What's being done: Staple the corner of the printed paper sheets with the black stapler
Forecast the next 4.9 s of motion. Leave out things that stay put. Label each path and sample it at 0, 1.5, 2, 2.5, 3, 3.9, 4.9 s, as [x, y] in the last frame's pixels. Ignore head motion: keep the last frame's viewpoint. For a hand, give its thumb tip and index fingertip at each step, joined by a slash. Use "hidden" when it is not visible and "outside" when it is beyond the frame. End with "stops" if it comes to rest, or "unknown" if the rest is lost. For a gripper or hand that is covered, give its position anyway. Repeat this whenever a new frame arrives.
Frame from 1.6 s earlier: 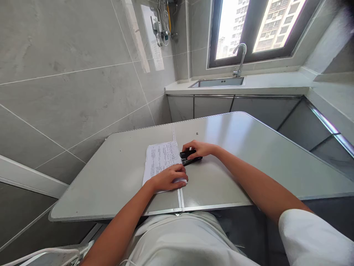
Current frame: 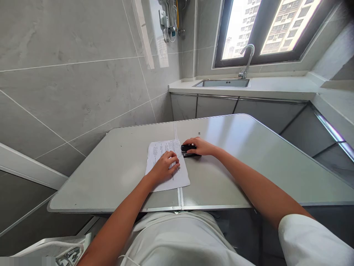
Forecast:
black stapler: [190, 150] [186, 154] [191, 151] [168, 151] [196, 152] [214, 157] [210, 158]
printed paper sheets: [166, 166] [167, 165] [167, 165] [165, 165] [192, 166] [207, 167] [202, 167]
left hand: [179, 165]/[180, 165] [181, 170]/[186, 159] [180, 169]/[185, 158] [151, 146]/[153, 148] [148, 150]/[149, 151] [150, 151]/[151, 153] [151, 151]/[152, 153]
right hand: [187, 152]/[181, 147] [189, 154]/[178, 153] [195, 155]/[194, 152] [171, 154]/[173, 154] [200, 156]/[201, 156] [208, 156]/[202, 151] [200, 152]/[194, 147]

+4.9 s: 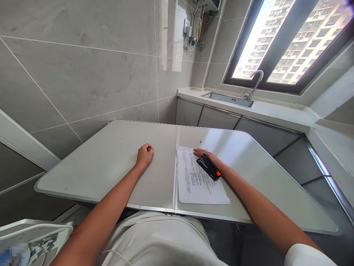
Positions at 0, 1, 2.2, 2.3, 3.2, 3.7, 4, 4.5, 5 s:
black stapler: [209, 167] [205, 165] [162, 162] stops
printed paper sheets: [199, 174] [195, 173] [152, 170] stops
small strip of staples: [200, 142] [200, 142] [200, 142] [200, 142] [159, 132] [156, 137] stops
left hand: [152, 149]/[153, 151] [152, 149]/[153, 151] [148, 148]/[149, 143] [147, 149]/[150, 143] [146, 149]/[150, 145] [146, 149]/[151, 145] [148, 149]/[150, 145] [145, 144]/[147, 144] [144, 145]/[146, 144]
right hand: [200, 159]/[194, 154] [197, 157]/[190, 153] [198, 138]/[195, 138] [206, 138]/[204, 138] [159, 133]/[160, 129] [170, 138]/[170, 137] [180, 144]/[178, 144] [167, 153]/[169, 147] [169, 154]/[167, 156]

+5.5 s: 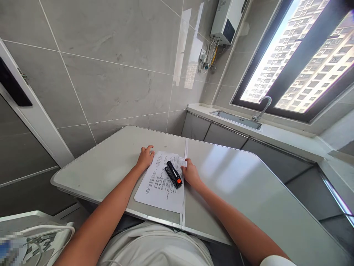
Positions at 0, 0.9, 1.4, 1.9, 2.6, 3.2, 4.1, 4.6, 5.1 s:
black stapler: [174, 174] [181, 174] [178, 171] [177, 171] [181, 175] [182, 175] [181, 182] [179, 181] [185, 171]
printed paper sheets: [163, 181] [169, 181] [168, 177] [171, 175] [176, 176] [174, 178] [182, 179] [183, 180] [186, 180]
left hand: [153, 151]/[154, 148] [165, 162]/[164, 153] [166, 156]/[165, 159] [169, 163]/[166, 159] [173, 167]/[172, 158] [168, 164]/[166, 157] [173, 172]/[177, 166] stops
right hand: [184, 167]/[184, 161] [189, 176]/[187, 168] [186, 174]/[188, 168] [186, 175]/[185, 169] [192, 177]/[191, 170] [190, 178]/[192, 173] [184, 177]/[187, 169] [180, 192]/[176, 177] [189, 176]/[185, 168]

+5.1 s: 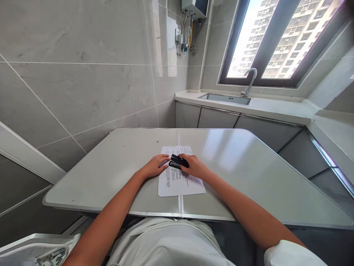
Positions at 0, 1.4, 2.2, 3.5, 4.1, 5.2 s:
small strip of staples: [157, 141] [157, 141] [157, 141] [157, 141] [157, 141] [198, 146]
left hand: [168, 166]/[171, 160] [172, 165]/[171, 162] [164, 151]/[171, 155] [174, 174]/[180, 165] [157, 157]/[157, 158] [155, 152]/[160, 152]
right hand: [183, 166]/[178, 160] [185, 158]/[185, 156] [179, 166]/[171, 167] [173, 171]/[168, 171] [202, 150]/[202, 151] [199, 149]/[197, 148]

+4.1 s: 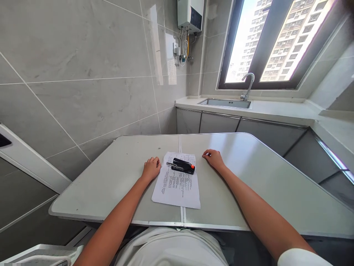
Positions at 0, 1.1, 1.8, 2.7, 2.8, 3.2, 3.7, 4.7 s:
small strip of staples: [159, 148] [200, 151] stops
left hand: [159, 164]/[159, 165] [157, 158]/[162, 158] [163, 162]/[167, 161] [169, 165]/[171, 166] [170, 166]/[171, 165] [169, 165]/[172, 165] [170, 166]/[172, 168] [165, 169]/[168, 170]
right hand: [204, 156]/[203, 157] [201, 155]/[199, 153] [182, 164]/[181, 160] [182, 169]/[180, 165] stops

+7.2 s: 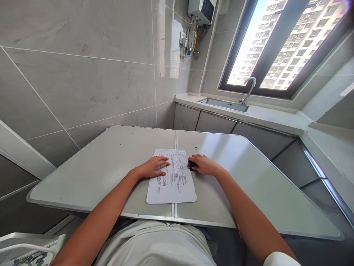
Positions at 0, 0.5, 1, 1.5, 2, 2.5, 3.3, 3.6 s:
black stapler: [192, 165] [193, 163] [192, 166] [194, 164] [193, 153] [176, 168] [199, 174] [199, 174]
printed paper sheets: [171, 176] [171, 176] [171, 175] [171, 176] [171, 175] [180, 179] [199, 184] [199, 184]
left hand: [166, 175]/[170, 165] [166, 174]/[171, 165] [167, 174]/[171, 165] [167, 174]/[171, 166] [166, 175]/[171, 166] [152, 154]/[154, 156] [146, 152]/[147, 155] [146, 152]/[147, 156]
right hand: [194, 168]/[192, 166] [193, 167]/[191, 165] [200, 171]/[190, 165] [201, 169]/[191, 163] [195, 157]/[197, 157] [178, 173]/[182, 172] [216, 158]/[221, 162] [218, 158]/[222, 163]

